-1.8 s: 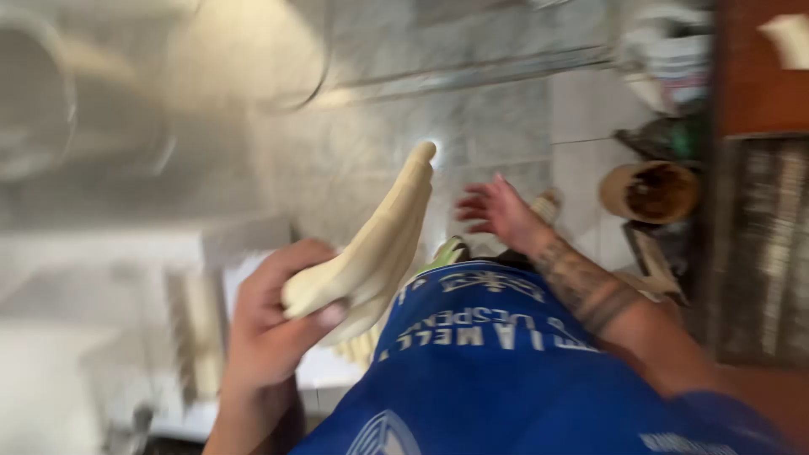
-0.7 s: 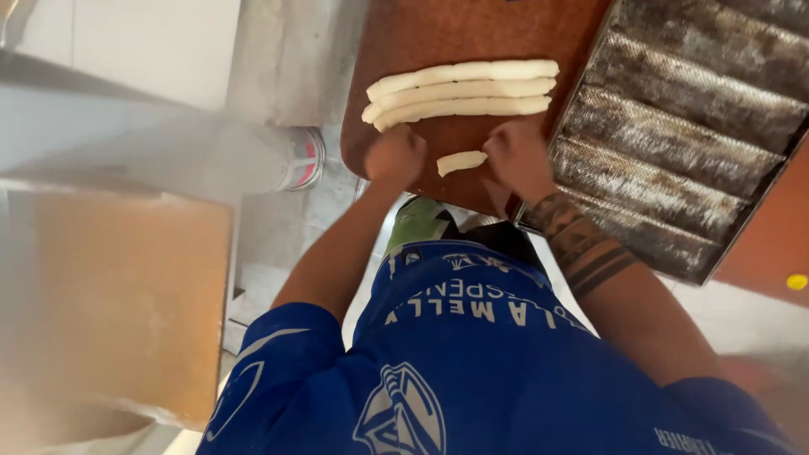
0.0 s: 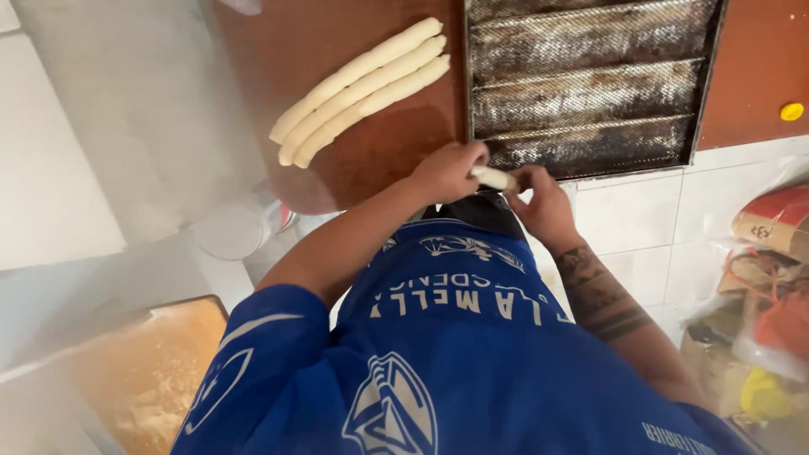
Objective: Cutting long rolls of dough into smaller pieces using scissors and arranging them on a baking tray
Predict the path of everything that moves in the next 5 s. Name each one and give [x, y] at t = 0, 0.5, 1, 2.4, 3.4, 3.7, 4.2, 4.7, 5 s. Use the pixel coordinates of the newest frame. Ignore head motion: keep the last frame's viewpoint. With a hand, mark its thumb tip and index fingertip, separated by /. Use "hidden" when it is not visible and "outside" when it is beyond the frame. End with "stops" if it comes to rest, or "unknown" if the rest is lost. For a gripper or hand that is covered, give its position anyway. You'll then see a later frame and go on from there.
ridged metal baking tray: [584, 82] [584, 82] [584, 82] outside outside stops
long dough roll: [372, 104] [372, 104] [372, 104] [372, 104] [372, 104] [375, 104] [361, 113] [362, 113] [354, 115]
short dough piece: [493, 178] [506, 164] [520, 167] [564, 128] stops
left hand: [478, 182]/[484, 164] [495, 156]/[488, 154] [493, 171]/[506, 139] [546, 137]/[519, 115] [311, 170]/[286, 171] [315, 151]/[294, 159] [283, 126]/[269, 135] [315, 151]/[302, 155] [318, 138]/[316, 154]
right hand: [505, 197]/[518, 175] [513, 174]/[521, 165] [541, 177]/[538, 166] [764, 31]/[784, 11] [497, 91]/[493, 82] [440, 75]/[448, 64] [416, 93]/[426, 96] [420, 116]/[412, 89] [388, 124]/[396, 113]

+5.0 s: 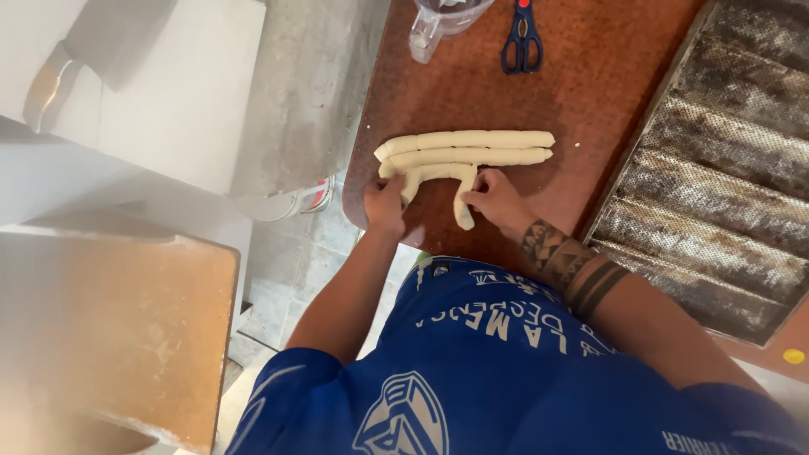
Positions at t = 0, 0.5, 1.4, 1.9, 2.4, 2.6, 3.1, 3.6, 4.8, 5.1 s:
blue-handled scissors: [522, 33] [522, 33] [522, 33] [522, 33] [522, 33] [522, 33] [522, 33] [522, 33] [577, 286] [555, 297]
long dough roll: [440, 171] [459, 200] [492, 226] [492, 226] [492, 226] [492, 226] [492, 226] [492, 226] [498, 222] [481, 217]
long dough roll: [465, 157] [465, 157] [461, 158] [458, 160] [461, 157] [442, 137] [476, 138] stops
long dough roll: [465, 139] [465, 139] [462, 142] [461, 144] [499, 140] [549, 143] [556, 125] [512, 173] stops
left hand: [402, 174]/[391, 184] [433, 218]/[443, 199] [420, 164]/[415, 148] [417, 159]/[416, 141] [503, 158]/[496, 144] [560, 162]/[567, 140] [506, 160]/[516, 133] [432, 197]/[430, 171] [429, 229]/[429, 199] [415, 238]/[407, 208]
right hand: [465, 194]/[475, 188] [500, 231]/[477, 207] [501, 166]/[513, 150] [496, 167]/[502, 145] [490, 166]/[498, 138] [516, 161]/[527, 142] [601, 145]/[596, 128] [542, 99]/[555, 88] [601, 292]/[573, 291] [560, 326]/[551, 303]

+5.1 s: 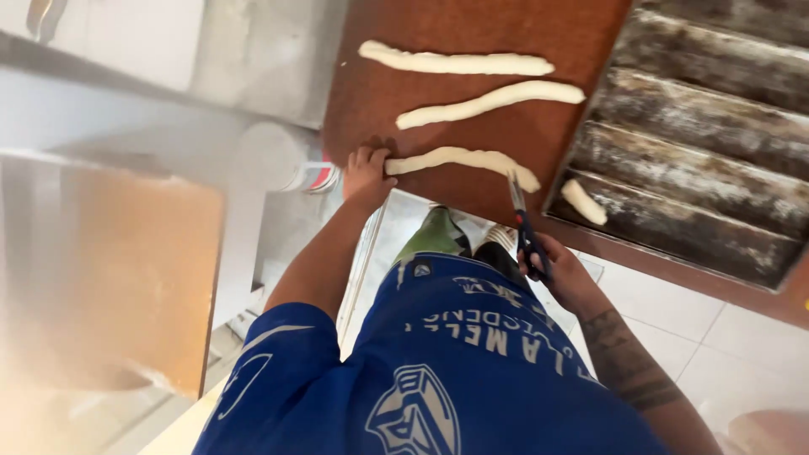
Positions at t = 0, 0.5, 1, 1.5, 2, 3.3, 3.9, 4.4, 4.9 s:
blue-handled scissors: [525, 227] [444, 215] [425, 199] [446, 200] [464, 200] [512, 195] [452, 142] [497, 153] [504, 127]
long dough roll: [455, 155] [461, 159] [454, 155] [473, 156] [479, 159] hidden hidden hidden hidden
long dough roll: [490, 101] [490, 101] [490, 101] [490, 101] [490, 101] [490, 101] [488, 101] [508, 104] [507, 100]
left hand: [394, 184]/[386, 153] [414, 173]/[413, 160] [411, 167]/[410, 154] [405, 162]/[400, 134] [448, 168]/[456, 158] [476, 187]/[483, 151] [424, 130]/[433, 118] [469, 129]/[475, 96] [467, 124]/[476, 107]
right hand: [528, 256]/[523, 237] [429, 229]/[432, 223] [416, 213]/[415, 214] [432, 225]/[439, 218] [449, 209]/[448, 204] [497, 214]/[500, 213] [449, 147]/[444, 164] [491, 165]/[491, 174] [499, 133]/[494, 150]

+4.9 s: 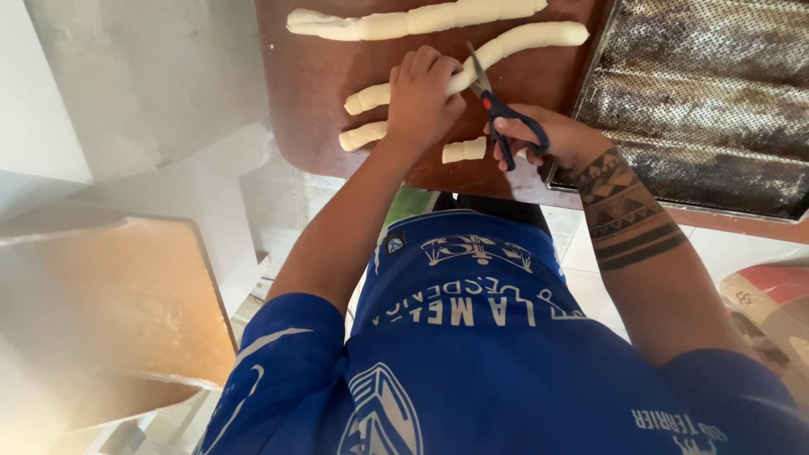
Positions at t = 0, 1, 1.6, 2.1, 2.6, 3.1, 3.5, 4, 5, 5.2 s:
blue-handled scissors: [497, 109] [554, 94] [442, 111] [348, 74] [410, 98] [439, 79] [468, 82] outside outside outside
long dough roll: [417, 20] [417, 20] [415, 16] [389, 6] [428, 8] outside outside hidden hidden hidden
long dough roll: [493, 53] [510, 62] hidden hidden hidden hidden hidden hidden hidden hidden
short dough piece: hidden [548, 41] [548, 41] [548, 41] [548, 41] [548, 41] [548, 41] [553, 54] [566, 85] [656, 134]
short dough piece: hidden hidden hidden hidden hidden hidden hidden [417, 30] [385, 135] [453, 151]
left hand: [447, 96]/[455, 71] [489, 86]/[503, 59] [315, 45]/outside [318, 60]/[325, 37] [371, 37]/[380, 8] [374, 53]/[357, 20] [439, 30]/[447, 2] [392, 31]/[405, 4] [385, 154]/[388, 125] [463, 172]/[464, 144]
right hand: [492, 122]/[487, 134] [544, 116]/[567, 130] [435, 138]/[425, 137] [331, 77]/[342, 100] [394, 105]/[398, 121] [423, 105]/[427, 106] [459, 87]/[454, 106] [490, 35]/[497, 22] [564, 84]/[562, 70] [664, 132]/[661, 123]

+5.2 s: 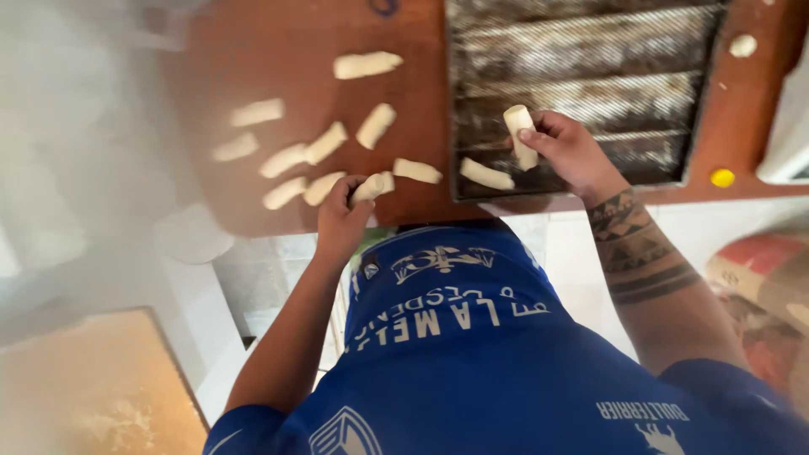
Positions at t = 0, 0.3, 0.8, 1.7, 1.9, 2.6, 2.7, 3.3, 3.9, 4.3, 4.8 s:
short dough piece: [521, 135] [548, 166] stops
short dough piece: [369, 190] [432, 193] [525, 190] [592, 157] [601, 164] stops
short dough piece: [417, 171] [417, 171] [417, 171] [422, 174] [441, 181] [653, 158] [654, 156] [656, 167] stops
short dough piece: [375, 125] [375, 125] [375, 125] [375, 125] [375, 125] [375, 125] [375, 125] [375, 125] [480, 130] [471, 125] [481, 124]
short dough piece: [370, 189] [370, 189] [370, 189] [370, 189] [370, 189] [370, 189] [370, 189] [380, 185] [369, 215] [393, 184] [451, 173]
left hand: [368, 201]/[365, 179] [442, 205]/[438, 182] [539, 191]/[541, 164] [406, 182]/[420, 160] [432, 188]/[436, 168] [429, 224]/[413, 191] [416, 225]/[401, 192] [376, 196]/[377, 176] [376, 227]/[375, 202] [406, 191]/[396, 168] [452, 178]/[452, 154]
right hand: [519, 131]/[519, 125] [553, 181]/[558, 160] [570, 175]/[528, 187] [586, 166]/[603, 147] [532, 187]/[536, 166] [653, 173]/[670, 159] [656, 171]/[674, 155] [410, 141]/[400, 114] [476, 144]/[484, 116] [475, 134]/[482, 120] [485, 139]/[498, 128]

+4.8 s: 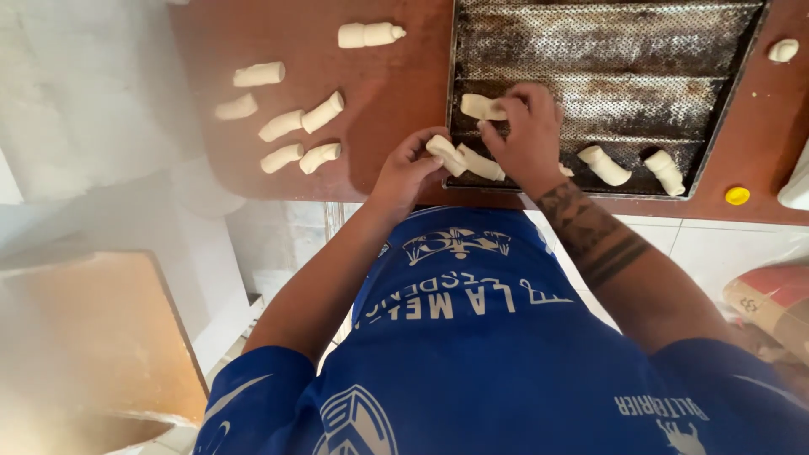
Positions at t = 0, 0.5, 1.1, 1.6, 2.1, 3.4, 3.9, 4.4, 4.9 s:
short dough piece: [445, 154] [537, 114] [555, 94] [552, 112] stops
short dough piece: [369, 34] [369, 34] [369, 34] [360, 47] [613, 99] [613, 116] stops
short dough piece: [322, 112] [322, 112] [322, 112] [336, 108] [404, 146] [674, 95] [673, 120] stops
short dough piece: [320, 157] [320, 157] [320, 157] [320, 157] [320, 157] [320, 157] [320, 157] [402, 128] [471, 47]
short dough piece: [281, 125] [281, 125] [281, 125] [281, 125] [281, 125] [281, 125] [296, 127] [292, 140] [350, 146]
short dough piece: [282, 158] [282, 158] [282, 158] [282, 158] [282, 158] [282, 158] [301, 157] [306, 159] [366, 183]
left hand: [443, 159]/[446, 134] [444, 170]/[435, 152] [313, 150]/[306, 131] [340, 120]/[336, 98] [412, 157]/[404, 132] [334, 181]/[325, 160] [289, 170]/[279, 114] [298, 165]/[282, 144] [361, 173]/[349, 158]
right hand: [482, 124]/[497, 113] [540, 128]/[553, 107] [531, 80]/[551, 76] [362, 61]/[367, 43] [608, 118]/[631, 91] [690, 113]/[690, 123] [348, 171]/[332, 142] [392, 150]/[409, 114] [470, 60]/[479, 37]

